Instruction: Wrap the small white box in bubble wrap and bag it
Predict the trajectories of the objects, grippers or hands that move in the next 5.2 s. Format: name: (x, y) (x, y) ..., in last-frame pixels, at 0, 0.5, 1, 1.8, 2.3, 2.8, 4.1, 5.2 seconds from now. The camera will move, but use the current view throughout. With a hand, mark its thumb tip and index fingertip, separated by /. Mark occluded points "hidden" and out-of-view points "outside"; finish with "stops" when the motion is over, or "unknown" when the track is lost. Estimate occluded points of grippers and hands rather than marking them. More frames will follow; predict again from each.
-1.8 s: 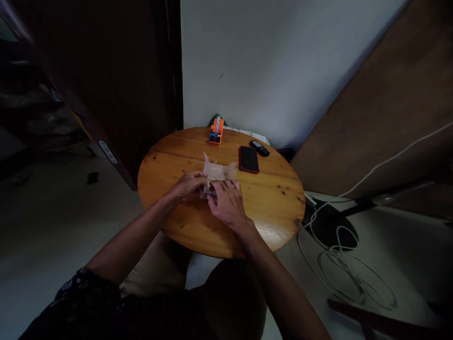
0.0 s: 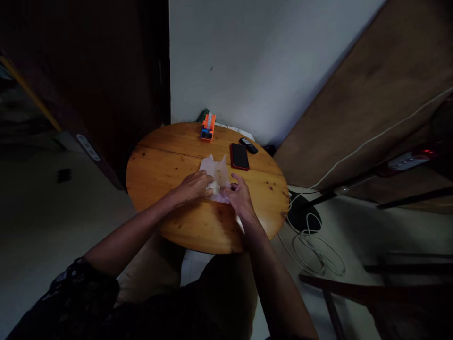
bubble wrap sheet: (216, 178) (213, 175) (210, 176) (210, 176) (210, 176) (210, 175) (210, 173) (209, 190)
left hand: (209, 190)/(211, 188) (212, 190)/(212, 188) (209, 187)/(211, 169) (206, 190)/(212, 174) (205, 190)/(209, 173) (207, 187)/(208, 187) (208, 189)/(216, 183) (204, 191)/(207, 186)

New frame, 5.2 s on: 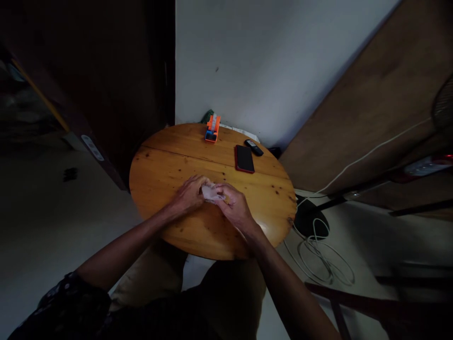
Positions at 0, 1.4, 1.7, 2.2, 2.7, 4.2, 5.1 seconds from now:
left hand: (207, 194)/(210, 189) (210, 192)/(215, 185) (211, 192)/(214, 181) (211, 185)/(212, 180) (210, 186)/(205, 167) (202, 189)/(207, 184) (207, 192)/(203, 164)
right hand: (216, 197)/(211, 195) (212, 185)/(212, 184) (211, 175)/(212, 177) (213, 176)/(212, 180) (212, 178)/(211, 181) (211, 191)/(203, 185) (210, 194)/(215, 166)

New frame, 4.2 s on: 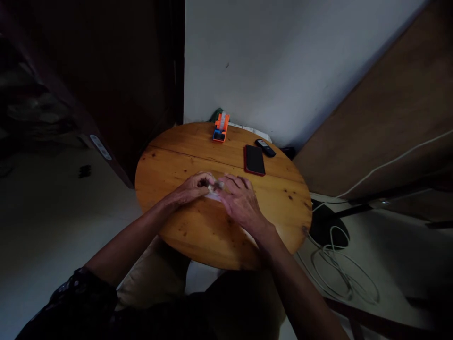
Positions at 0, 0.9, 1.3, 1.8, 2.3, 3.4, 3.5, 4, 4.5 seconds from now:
bubble wrap sheet: (214, 192) (216, 188) (219, 190) (220, 190) (219, 191) (221, 190) (221, 190) (224, 183) (224, 181)
left hand: (207, 192)/(212, 187) (212, 196)/(210, 166) (213, 195)/(212, 166) (214, 196)/(214, 166) (212, 199)/(214, 166) (221, 199)/(215, 168) (220, 202)/(217, 168) (218, 205)/(222, 172) (218, 206)/(222, 181)
right hand: (217, 194)/(209, 188) (216, 197)/(221, 169) (226, 193)/(227, 175) (227, 189)/(224, 181) (219, 197)/(220, 186) (230, 174)/(230, 178) (232, 167)/(232, 171) unknown

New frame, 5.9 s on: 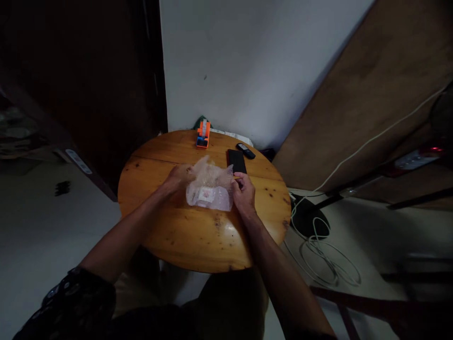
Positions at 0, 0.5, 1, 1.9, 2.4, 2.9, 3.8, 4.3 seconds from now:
bubble wrap sheet: (210, 185) (210, 183) (202, 194) stops
small white box with red logo: (206, 196) (206, 196) (206, 196) (206, 193) (257, 194) stops
left hand: (193, 178)/(195, 177) (201, 180)/(203, 172) unknown
right hand: (232, 180)/(231, 175) (230, 181)/(228, 176) (230, 182)/(227, 175) (208, 197)/(204, 182) (253, 196)/(253, 183) (214, 185)/(212, 181) (212, 186)/(213, 177) (212, 186)/(214, 177)

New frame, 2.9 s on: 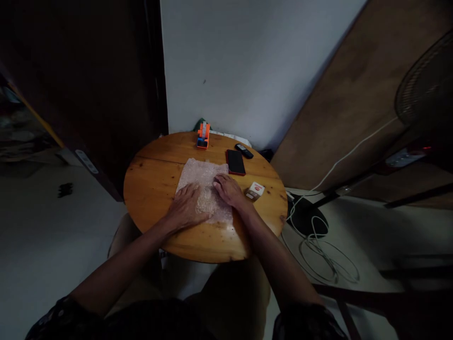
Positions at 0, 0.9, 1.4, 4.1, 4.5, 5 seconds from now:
small white box with red logo: (256, 192) (256, 192) (256, 192) (192, 186) (209, 181) (205, 189)
left hand: (208, 214)/(201, 187) (205, 183)/(203, 172) (195, 187)/(195, 178) (225, 217)/(220, 205) (200, 205)/(201, 189) (199, 209)/(198, 185)
right hand: (215, 184)/(213, 180) (213, 185)/(214, 176) (213, 185)/(215, 176) (189, 189)/(190, 184) (208, 185)/(209, 179) (207, 196)/(206, 184)

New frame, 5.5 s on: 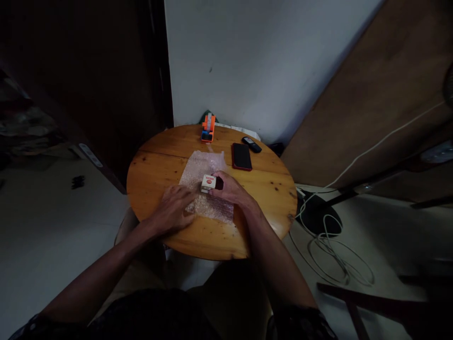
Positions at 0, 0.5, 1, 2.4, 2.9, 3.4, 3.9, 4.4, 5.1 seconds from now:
bubble wrap sheet: (207, 186) (207, 183) (206, 173) (215, 178) (210, 175) (206, 175) (211, 172) (217, 173) (220, 179)
left hand: (194, 212)/(198, 200) (189, 210)/(193, 212) (197, 186)/(197, 187) (210, 182)/(207, 177) (206, 179)/(206, 175) (186, 178)/(182, 173) (197, 177)/(195, 178) (207, 183)/(207, 187) (210, 185)/(210, 183)
right hand: (210, 192)/(210, 180) (210, 189)/(211, 178) (212, 185)/(210, 177) (219, 179)/(222, 180) (210, 187)/(207, 188) (208, 190)/(203, 184) (207, 189)/(204, 183) (217, 188)/(210, 173) (223, 187)/(232, 175)

